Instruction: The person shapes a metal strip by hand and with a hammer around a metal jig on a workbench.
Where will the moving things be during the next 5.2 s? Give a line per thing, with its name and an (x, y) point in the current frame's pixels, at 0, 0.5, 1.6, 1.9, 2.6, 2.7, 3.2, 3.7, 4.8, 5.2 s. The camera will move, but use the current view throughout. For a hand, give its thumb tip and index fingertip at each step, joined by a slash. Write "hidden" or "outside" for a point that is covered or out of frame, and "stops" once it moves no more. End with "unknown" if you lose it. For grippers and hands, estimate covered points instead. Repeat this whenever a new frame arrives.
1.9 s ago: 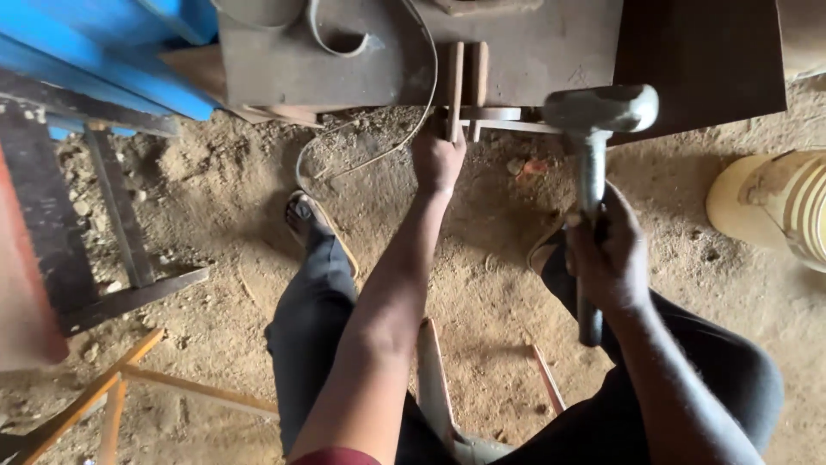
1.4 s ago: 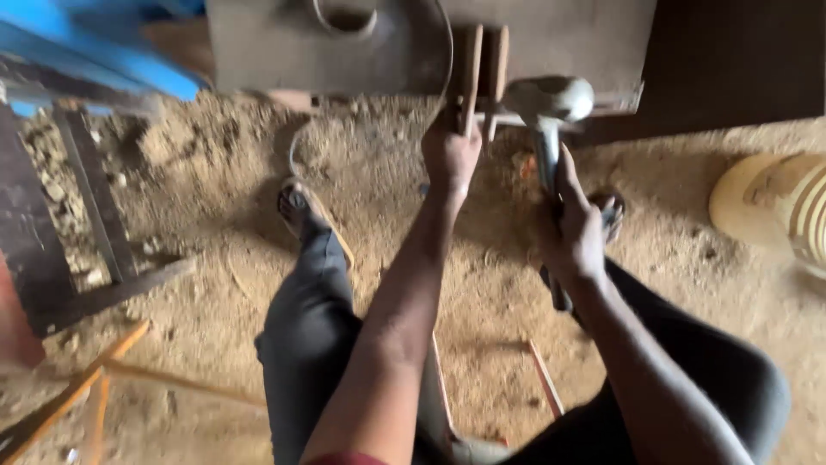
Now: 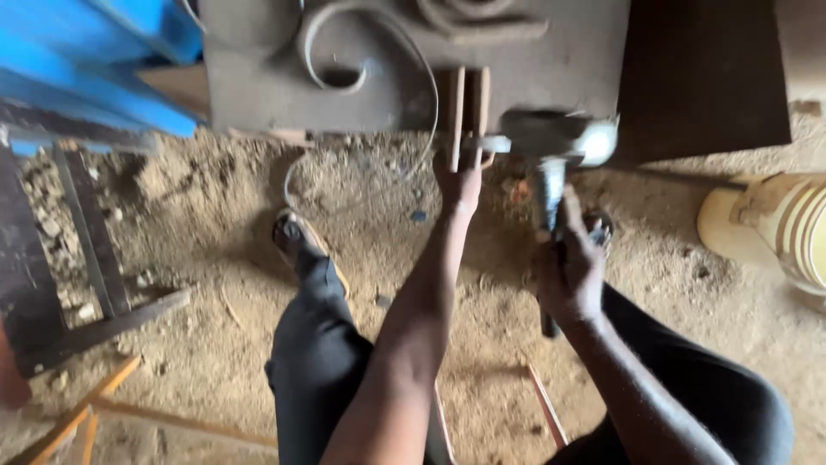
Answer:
steel sledge hammer: (554, 181) (599, 177) (595, 89) (598, 103) stops
curled metal strip with straight tail: (490, 145) (504, 136) (548, 179) (524, 119) (432, 33) (433, 40) (431, 37) (434, 43) stops
left hand: (480, 141)/(475, 138) (492, 142)/(477, 131) (516, 174)/(528, 163) (481, 134)/(489, 101) (394, 111)/(323, 59) (387, 105)/(322, 53) (368, 99)/(313, 50) (374, 100)/(321, 55) (365, 99)/(321, 51) (377, 98)/(318, 47)
right hand: (550, 231)/(564, 189) (564, 231)/(586, 185) (609, 181)/(612, 163) (615, 209)/(610, 178) (479, 113)/(472, 85) (477, 114)/(470, 88) (467, 127)/(464, 93) (469, 140)/(463, 99) stops

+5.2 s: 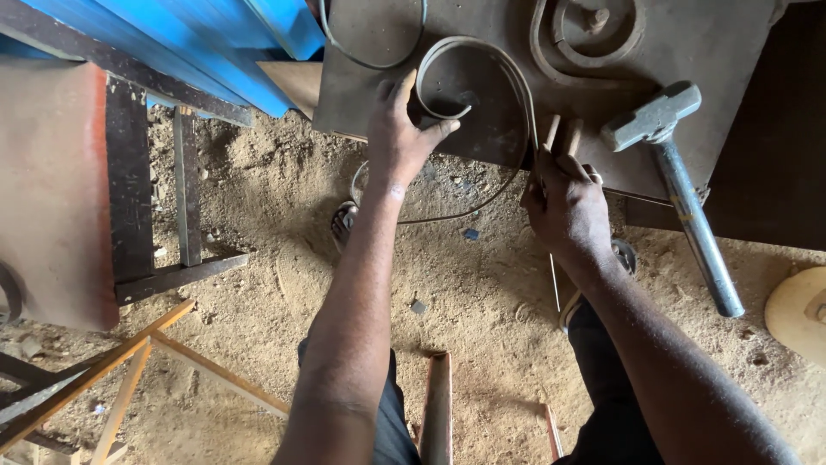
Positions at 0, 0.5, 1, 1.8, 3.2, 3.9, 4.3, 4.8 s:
curled metal strip with straight tail: (528, 90) (528, 90) (529, 90) (526, 89) (594, 53) (609, 108) (657, 80) (645, 71)
C-shaped metal scroll: (527, 127) (527, 127) (527, 127) (527, 127) (527, 127) (493, 158) (484, 161) (413, 33)
left hand: (456, 126)/(412, 70) (455, 125)/(414, 74) (458, 124)/(414, 77) (458, 126)/(421, 78) (473, 107)/(464, 65) (483, 99)/(476, 88) (428, 84)/(397, 117) (313, 103)/(352, 115)
right hand: (533, 189)/(539, 149) (532, 192)/(537, 153) (531, 194)/(535, 155) (530, 194)/(536, 155) (608, 208)/(625, 163) (647, 228)/(652, 189) (667, 221)/(672, 185) (657, 220)/(663, 183)

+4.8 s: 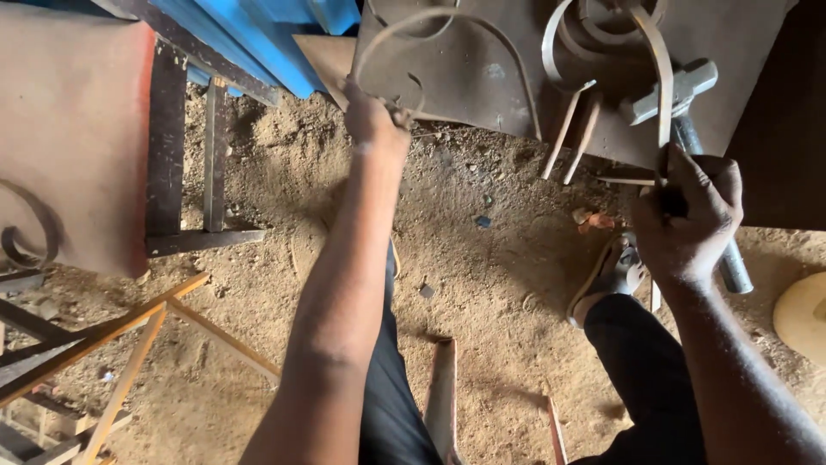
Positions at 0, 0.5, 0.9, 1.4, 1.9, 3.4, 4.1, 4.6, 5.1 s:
curled metal strip with straight tail: (658, 52) (668, 44) (670, 45) (654, 50) (642, 45) outside outside outside (515, 97)
C-shaped metal scroll: (445, 13) (361, 17) (387, 13) outside outside outside outside (459, 159) (457, 97)
thin grey cable loop: (413, 36) (413, 36) (413, 36) outside outside outside stops
left hand: (346, 78)/(380, 92) (369, 57)/(379, 58) (384, 79)/(384, 82) outside/(335, 3) outside (438, 102)/(386, 78) (425, 111)/(414, 87) (393, 57)/(388, 54) (369, 19)/(385, 30)
right hand: (664, 195)/(671, 157) (671, 196)/(676, 161) (672, 190)/(677, 156) (657, 198)/(667, 164) (653, 181)/(662, 145) outside outside (749, 140)/(766, 118) (608, 147)/(594, 133)

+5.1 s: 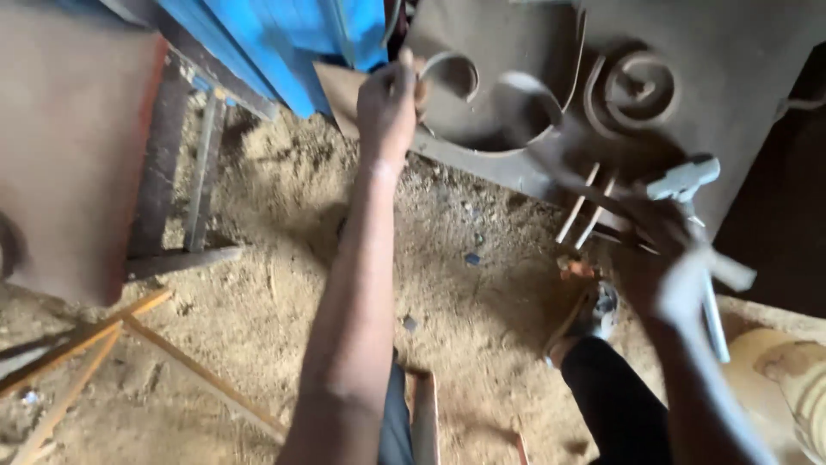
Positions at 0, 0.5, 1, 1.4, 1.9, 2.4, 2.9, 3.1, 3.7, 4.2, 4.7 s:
curled metal strip with straight tail: (549, 161) (467, 154) stops
C-shaped metal scroll: (490, 152) (513, 159) stops
left hand: (409, 62)/(421, 73) (429, 87)/(419, 79) (424, 91)/(420, 76) (422, 93)/(421, 79) stops
right hand: (635, 224)/(626, 210) (531, 188)/(522, 168) (533, 186)/(524, 169) (530, 191)/(522, 170) (530, 190)/(522, 170) (534, 189)/(523, 170) (535, 186)/(524, 168) stops

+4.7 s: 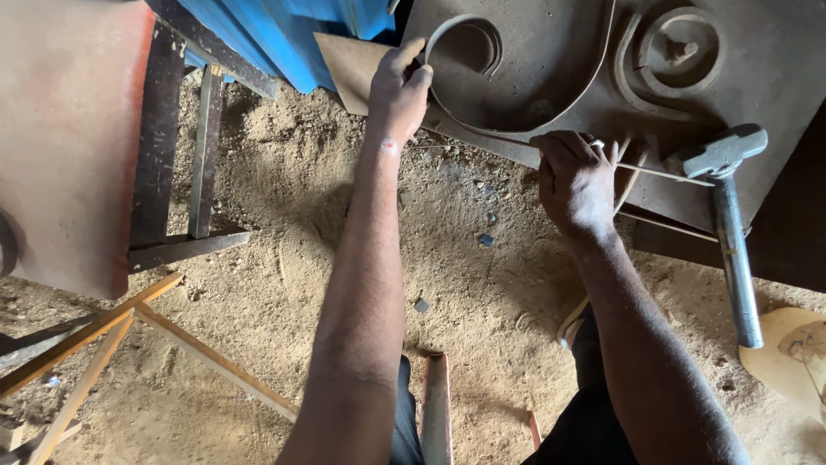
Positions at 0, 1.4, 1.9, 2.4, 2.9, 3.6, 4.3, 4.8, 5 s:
steel sledge hammer: (728, 217) (728, 217) (728, 219) (815, 302) (739, 314) (706, 289) (721, 290) (708, 275) (700, 305)
curled metal strip with straight tail: (471, 130) (476, 144) (540, 223) (587, 253) (591, 231) (602, 214) (615, 210) (605, 206) (604, 203)
left hand: (426, 70)/(421, 44) (446, 64)/(435, 46) (516, 176)/(514, 159) (563, 224)/(557, 225) (564, 203)/(554, 200) (568, 191)/(562, 182) (571, 192)/(565, 185) stops
right hand: (547, 159)/(535, 144) (567, 188)/(556, 170) (698, 249)/(733, 233) (762, 318)/(749, 321) (693, 336)/(687, 334) (667, 319)/(702, 289) (681, 320)/(704, 290) (676, 308)/(699, 279) (654, 300)/(678, 272)

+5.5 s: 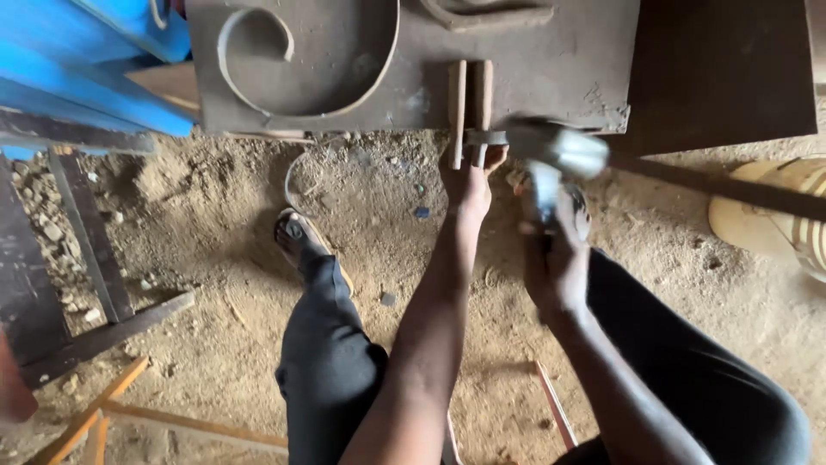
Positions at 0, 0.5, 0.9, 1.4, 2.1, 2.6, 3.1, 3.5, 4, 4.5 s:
steel sledge hammer: (546, 185) (577, 121) (603, 31) (618, 68) stops
curled metal strip with straight tail: (493, 138) (503, 167) (527, 226) (357, 226) (341, 132) (343, 134) (342, 134) (338, 135) (344, 133) (346, 129)
left hand: (475, 132)/(478, 129) (494, 171)/(491, 167) (489, 200)/(484, 211) (280, 144)/(284, 157) (246, 65)/(240, 60) (249, 81)/(249, 71) (249, 76)/(243, 72) (246, 76)/(241, 70) (248, 80)/(245, 74) (249, 82)/(247, 77)
right hand: (537, 224)/(558, 191) (575, 175)/(598, 115) (614, 111)/(619, 84) (491, 258)/(474, 239) (473, 122)/(456, 110) (473, 102)/(463, 95) (473, 108)/(462, 98) (472, 111)/(461, 98) (476, 105)/(462, 94) (481, 91)/(465, 82)

